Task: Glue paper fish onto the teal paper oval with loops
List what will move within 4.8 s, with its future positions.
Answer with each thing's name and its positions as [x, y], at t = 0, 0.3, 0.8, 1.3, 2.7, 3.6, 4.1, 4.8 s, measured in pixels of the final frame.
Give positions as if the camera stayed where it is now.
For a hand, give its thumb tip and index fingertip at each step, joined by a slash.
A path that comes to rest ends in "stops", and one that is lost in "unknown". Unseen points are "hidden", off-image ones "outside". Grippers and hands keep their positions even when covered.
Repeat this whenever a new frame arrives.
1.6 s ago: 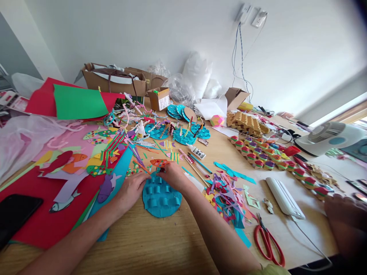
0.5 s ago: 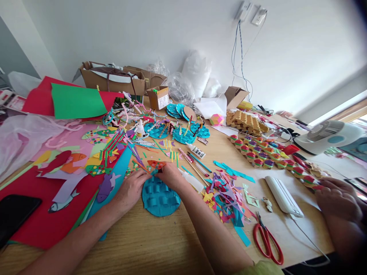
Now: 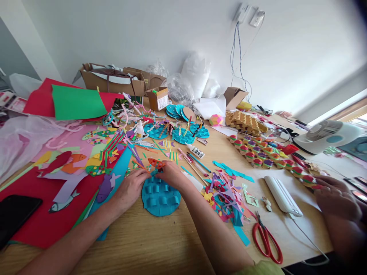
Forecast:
left hand: [142, 178]/[153, 178] [142, 178]/[155, 177] [146, 178]/[158, 175] [147, 178]/[159, 178] [144, 179]/[156, 179] [144, 178]/[155, 178] [149, 175]/[154, 176] [140, 167]/[147, 169]
right hand: [155, 176]/[158, 174] [155, 175]/[157, 171] [157, 174]/[156, 172] [157, 173]/[156, 175] [161, 175]/[162, 169] [160, 172]/[159, 166] [158, 169]/[157, 167] [160, 166]/[161, 159]

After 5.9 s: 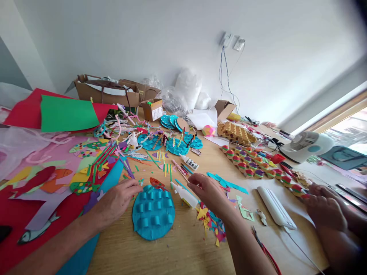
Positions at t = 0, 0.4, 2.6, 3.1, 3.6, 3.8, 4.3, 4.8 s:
red paper fish with colorful dots: hidden hidden [140, 128] [135, 118] [133, 106] [142, 93] [194, 151] [211, 158]
left hand: [131, 190]/[144, 193] [126, 179]/[136, 181] [141, 135]/[142, 134] [138, 124]/[137, 123] [132, 113]/[130, 111] [141, 108]/[140, 106] [190, 169]/[191, 166] [176, 181]/[174, 185]
right hand: [189, 183]/[188, 185] [180, 170]/[179, 173] unknown

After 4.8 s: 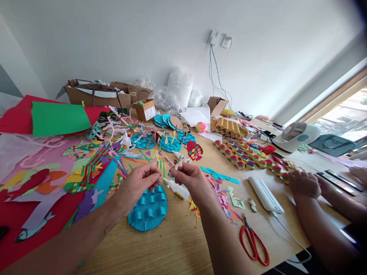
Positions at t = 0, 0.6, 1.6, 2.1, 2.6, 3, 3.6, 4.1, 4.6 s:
orange paper fish: [149, 178] [149, 178] [149, 178] [149, 178] [149, 178] [149, 178] [139, 180] stops
red paper fish with colorful dots: [194, 150] [185, 162] [181, 173] [179, 186] [184, 169] [172, 167] [161, 172] [157, 177] [154, 176]
left hand: [163, 173]/[161, 178] [173, 191]/[168, 197] [172, 194]/[170, 201] [174, 202]/[172, 210] [139, 189]/[139, 189] [145, 186]/[146, 186] [141, 185]/[144, 183] stops
right hand: [170, 170]/[174, 177] [166, 185]/[171, 190] [170, 193]/[171, 201] [171, 199]/[176, 208] [172, 179]/[177, 184] [165, 178]/[168, 183] [159, 182]/[159, 184] [159, 184]/[157, 185] [157, 185]/[156, 186]

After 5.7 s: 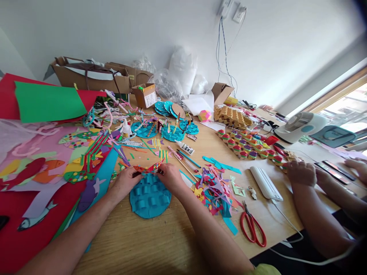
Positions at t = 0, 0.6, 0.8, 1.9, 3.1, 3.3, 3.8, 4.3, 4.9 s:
red paper fish with colorful dots: [155, 167] [157, 164] [156, 164] [156, 164] [155, 165] [157, 164] [161, 161] stops
left hand: [144, 174]/[148, 169] [145, 175]/[148, 170] [144, 175]/[147, 169] [144, 175]/[145, 175] [144, 175]/[144, 176] [144, 174]/[145, 174] [145, 174]/[146, 175] [144, 175]/[144, 175] [145, 174]/[142, 176]
right hand: [158, 173]/[157, 175] [159, 173]/[159, 175] [159, 172]/[159, 175] [161, 173]/[161, 175] [161, 173]/[160, 175] [160, 173]/[161, 175] [160, 175]/[161, 175] [168, 168]/[168, 151] [162, 167]/[161, 160]

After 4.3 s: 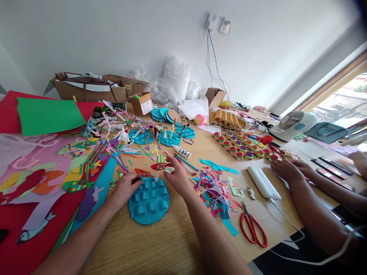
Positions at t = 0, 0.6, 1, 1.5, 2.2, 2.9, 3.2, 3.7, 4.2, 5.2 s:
left hand: [142, 180]/[142, 181] [142, 180]/[140, 182] [144, 182]/[142, 178] [144, 180]/[146, 177] [145, 181]/[146, 175] [144, 175]/[145, 173] [142, 175]/[141, 174] [143, 175]/[143, 173] [141, 180]/[142, 179] [127, 193]/[137, 192]
right hand: [165, 173]/[164, 156] [159, 172]/[158, 165] [157, 171]/[157, 165] [158, 171]/[159, 169] [161, 172]/[160, 167] [161, 170]/[160, 168] [162, 171]/[161, 170] [160, 173]/[162, 164] [167, 171]/[167, 160] [159, 204]/[154, 206]

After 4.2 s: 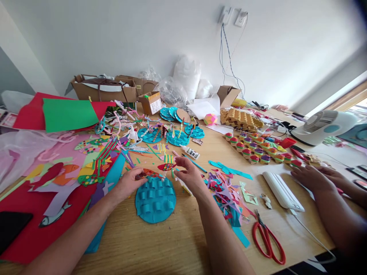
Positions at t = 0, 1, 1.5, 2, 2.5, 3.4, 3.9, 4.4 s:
left hand: [148, 179]/[149, 177] [134, 190]/[143, 190] [132, 202]/[132, 207] [129, 212]/[131, 216] [120, 222]/[125, 219] [120, 203]/[124, 201] [120, 198]/[121, 198] [125, 203]/[125, 202]
right hand: [174, 171]/[174, 160] [165, 204]/[160, 205] [176, 215]/[169, 217] [185, 231]/[178, 235] [187, 242]/[181, 247] unknown

